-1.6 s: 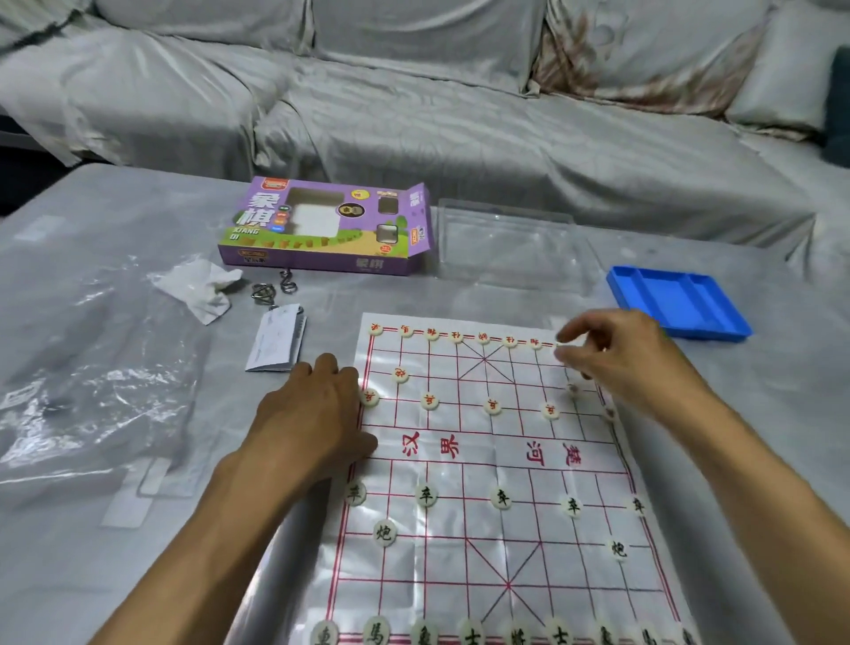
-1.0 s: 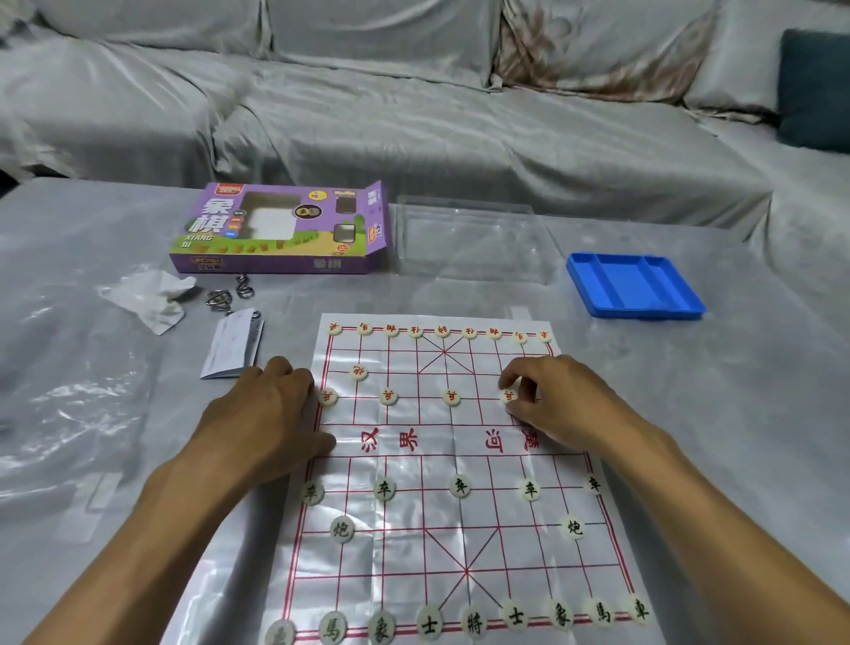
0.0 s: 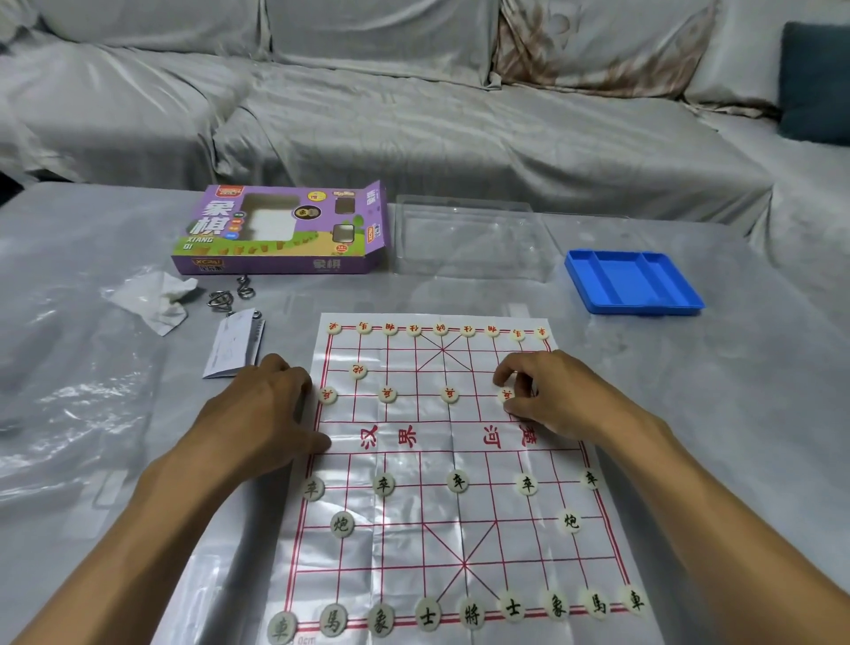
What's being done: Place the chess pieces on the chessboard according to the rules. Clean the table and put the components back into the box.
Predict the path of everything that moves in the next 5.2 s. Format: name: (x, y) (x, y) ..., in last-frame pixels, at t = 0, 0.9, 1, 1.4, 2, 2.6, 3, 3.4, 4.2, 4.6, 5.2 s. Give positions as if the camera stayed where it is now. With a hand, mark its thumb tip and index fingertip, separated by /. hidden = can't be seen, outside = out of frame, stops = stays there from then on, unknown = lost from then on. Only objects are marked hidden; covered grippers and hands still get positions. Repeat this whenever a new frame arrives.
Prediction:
clear plastic insert tray: (471, 239) (471, 239) (471, 239) (471, 239) (507, 228) (767, 471) (713, 442) (700, 441) stops
folded white paper leaflet: (234, 343) (234, 343) (234, 343) (234, 343) (234, 343) (234, 343) (234, 343) (234, 343) (246, 337) (248, 341) (404, 330)
left hand: (336, 437)/(313, 388) (462, 415)/(461, 377) (479, 371)/(475, 338) (464, 282)/(469, 244) (501, 248)/(490, 234) (732, 476)/(737, 451) (648, 423)/(681, 404) (581, 389)/(600, 352) (264, 349)/(250, 352) (265, 366)/(216, 330) (388, 346)/(395, 324)
right hand: (503, 402)/(493, 381) (633, 393)/(623, 375) (623, 375)/(615, 358) (578, 348)/(572, 345) (687, 340)/(678, 324) (830, 521)/(817, 493) (765, 495)/(739, 455) (682, 444)/(666, 412) (467, 429)/(455, 404) (465, 434)/(452, 407) (517, 405)/(507, 395)

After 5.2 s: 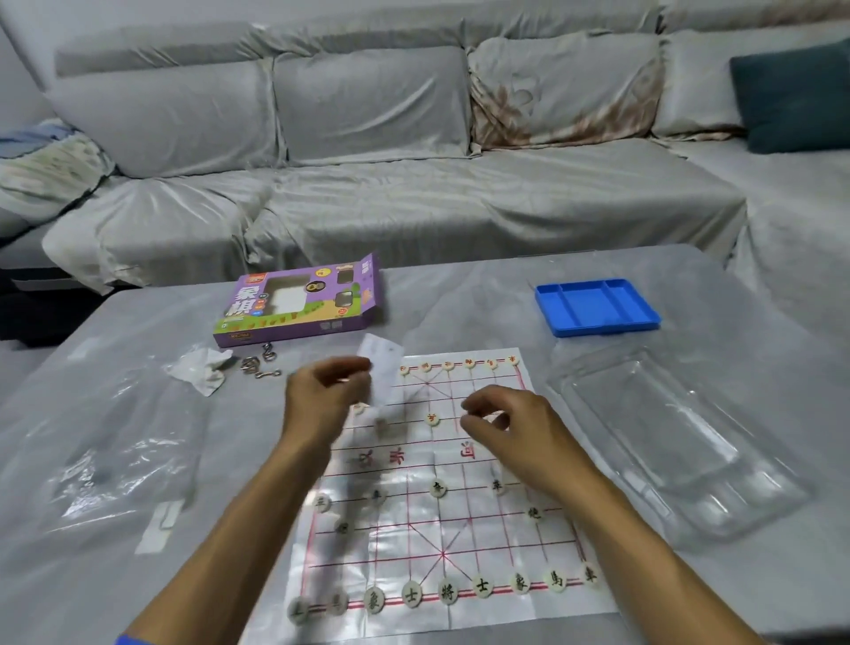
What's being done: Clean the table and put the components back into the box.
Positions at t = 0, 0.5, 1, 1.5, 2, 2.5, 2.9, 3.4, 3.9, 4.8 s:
folded white paper leaflet: (380, 367) (621, 394) (666, 400) (657, 401) stops
metal wire puzzle piece: (250, 364) (250, 364) (250, 364) (250, 364) (312, 385) (384, 409) (450, 431) stops
metal wire puzzle piece: (268, 374) (268, 374) (268, 374) (268, 374) (268, 374) (268, 374) (268, 374) (264, 376) (377, 372) (421, 425)
left hand: (366, 380)/(369, 363) (613, 412)/(619, 391) (588, 414)/(602, 406) (422, 381)/(430, 371) (264, 382)/(259, 365) (268, 375)/(264, 379) (440, 423)/(442, 417) (276, 378)/(270, 375) (379, 388)/(379, 371) (280, 367)/(274, 357)
right hand: (462, 413)/(458, 407) (637, 398)/(636, 376) (684, 425)/(668, 420) (579, 382)/(573, 377) (422, 414)/(416, 405) (407, 424)/(401, 414) (438, 380)/(408, 400) (418, 389)/(406, 402) (431, 383)/(404, 402) (421, 392)/(399, 405)

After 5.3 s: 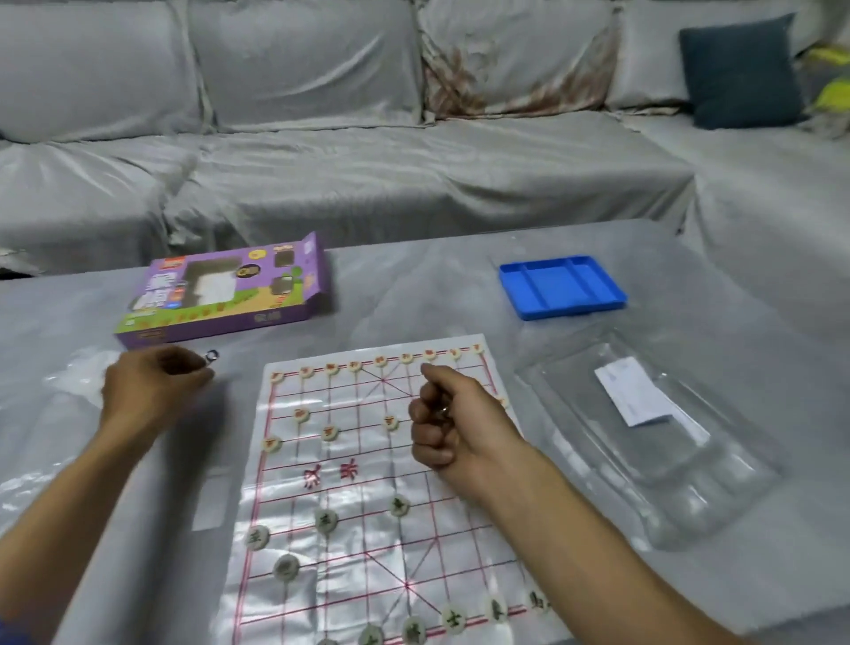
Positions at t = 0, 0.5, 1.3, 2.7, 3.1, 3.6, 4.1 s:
metal ring puzzle: (209, 358) (616, 447) (741, 507) (695, 481) (694, 482) (682, 485) (682, 485)
metal wire puzzle piece: hidden hidden (818, 461) (770, 553) (798, 443) hidden hidden
left hand: (216, 373)/(206, 368) (597, 464)/(605, 456) (726, 518)/(731, 518) (705, 485)/(697, 478) (704, 496)/(692, 497) (647, 393)/(651, 388) (546, 315)/(543, 312)
right hand: (417, 373)/(430, 396) (730, 373)/(752, 400) (790, 432)/(749, 410) (740, 536)/(767, 536) (752, 434)/(767, 443) (742, 436)/(727, 428) (698, 407)/(688, 400)

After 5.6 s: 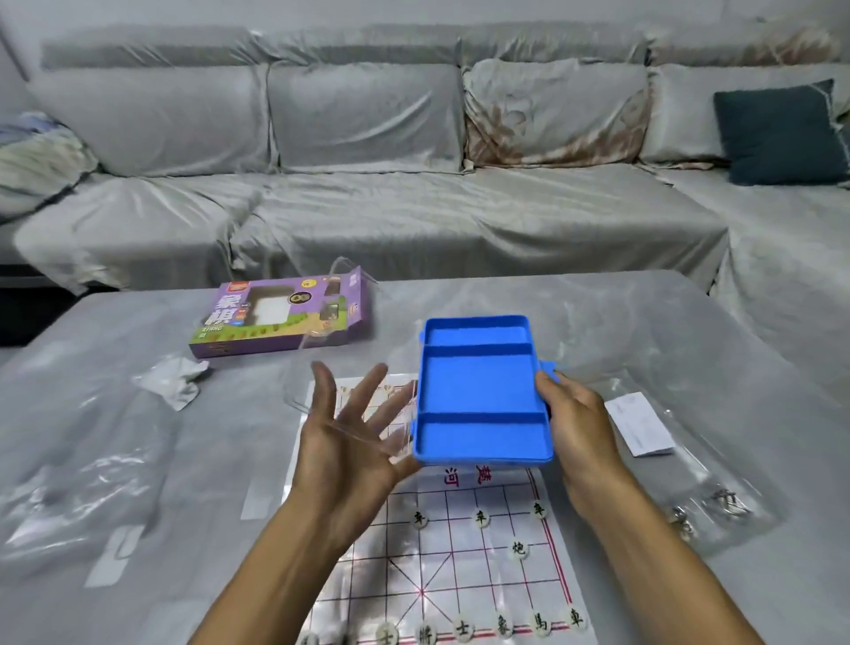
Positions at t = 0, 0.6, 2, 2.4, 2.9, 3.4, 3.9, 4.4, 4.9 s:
purple xiangqi box: (279, 313) (279, 313) (279, 313) (279, 313) (279, 313) (279, 313) (279, 313) (267, 313) (493, 295)
blue plastic case with clear lid: (481, 388) (442, 410) (669, 430) (658, 430) (657, 430) (654, 434) (646, 425) stops
left hand: (335, 362)/(398, 366) (418, 420)/(402, 390) (625, 462)/(648, 439) (647, 484)/(619, 424) (645, 484)/(608, 419) (562, 417)/(542, 377) (357, 322)/(328, 306) (343, 322)/(334, 321) (479, 303)/(483, 305)
right hand: (539, 376)/(515, 383) (498, 377)/(465, 392) (618, 446)/(659, 383) (608, 445)/(641, 389) (604, 438)/(624, 402) (606, 422)/(622, 391) (517, 394)/(507, 368) (515, 402)/(515, 382) (656, 404)/(661, 383)

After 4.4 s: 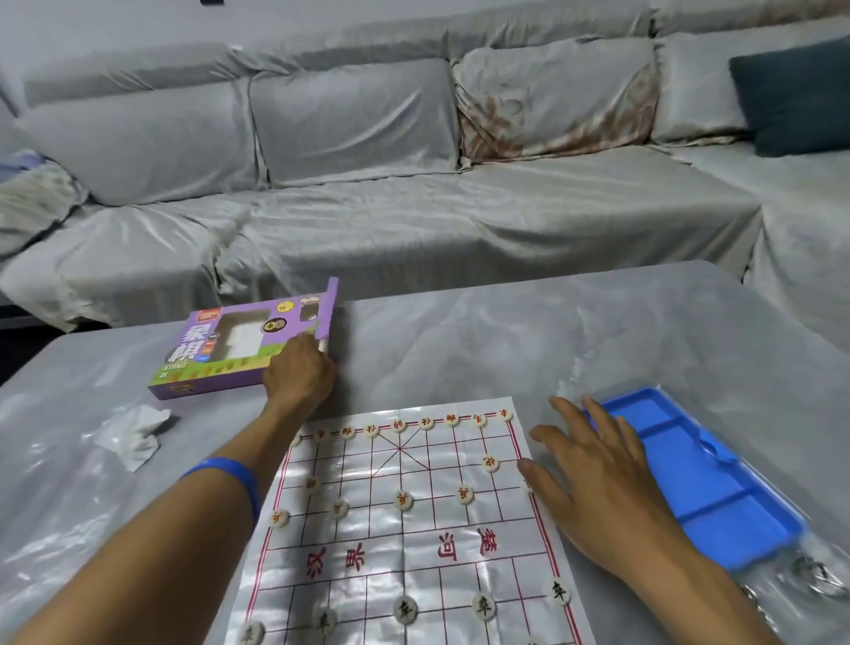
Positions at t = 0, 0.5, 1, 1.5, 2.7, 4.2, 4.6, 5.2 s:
purple xiangqi box: (246, 343) (509, 310) (663, 368) (612, 354) (634, 367) (755, 449) (727, 444) (728, 425)
clear plastic insert tray: (717, 505) (717, 505) (719, 541) (825, 575) outside (752, 511) (714, 501) (704, 457)
blue plastic case with clear lid: (693, 476) (693, 476) (740, 503) outside outside (784, 432) (755, 421) (783, 407)
metal ring puzzle: (757, 605) (757, 605) (739, 612) outside outside hidden hidden hidden
left hand: (320, 352)/(311, 351) (468, 326)/(474, 326) (622, 415)/(657, 425) (585, 436)/(617, 392) (614, 458)/(656, 414) (669, 520)/(723, 505) (651, 500)/(661, 469) (617, 472)/(624, 409)
right hand: (520, 450)/(520, 419) (706, 447)/(709, 416) (774, 570)/(788, 559) outside outside (847, 514)/outside (812, 505)/(825, 479) (848, 473)/outside

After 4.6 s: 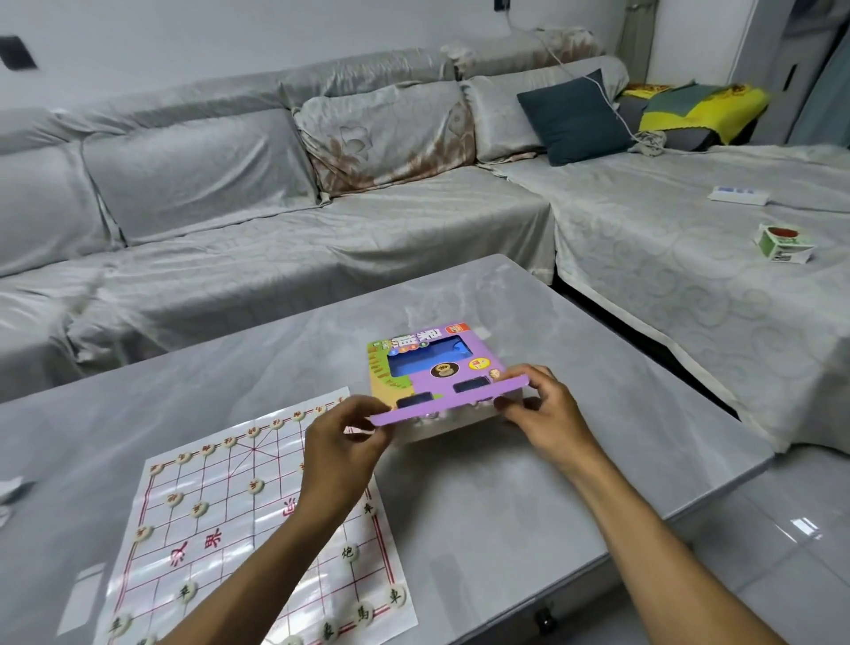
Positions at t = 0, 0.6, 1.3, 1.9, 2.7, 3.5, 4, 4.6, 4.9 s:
purple xiangqi box: (438, 375) (427, 362) (432, 362) (434, 346) (431, 342) (437, 364) (470, 384) (496, 385) (513, 378)
clear plastic insert tray: (449, 415) (430, 387) hidden hidden hidden hidden hidden hidden hidden
blue plastic case with clear lid: (430, 355) (427, 343) hidden hidden hidden (437, 343) (461, 360) (486, 372) (503, 362)
left hand: (395, 422)/(390, 400) (356, 407)/(369, 368) (380, 400)/(368, 356) (375, 376)/(372, 344) (374, 367)/(373, 347) (402, 388)/(384, 356) (468, 461)/(470, 432) (427, 457)/(446, 458) (441, 440)/(452, 427)
right hand: (497, 400)/(496, 382) (495, 374)/(490, 352) (490, 358)/(493, 341) (493, 359)/(493, 335) (489, 361)/(487, 340) (496, 373)/(506, 357) (549, 400)/(555, 361) (498, 438)/(484, 409) (492, 453)/(492, 396)

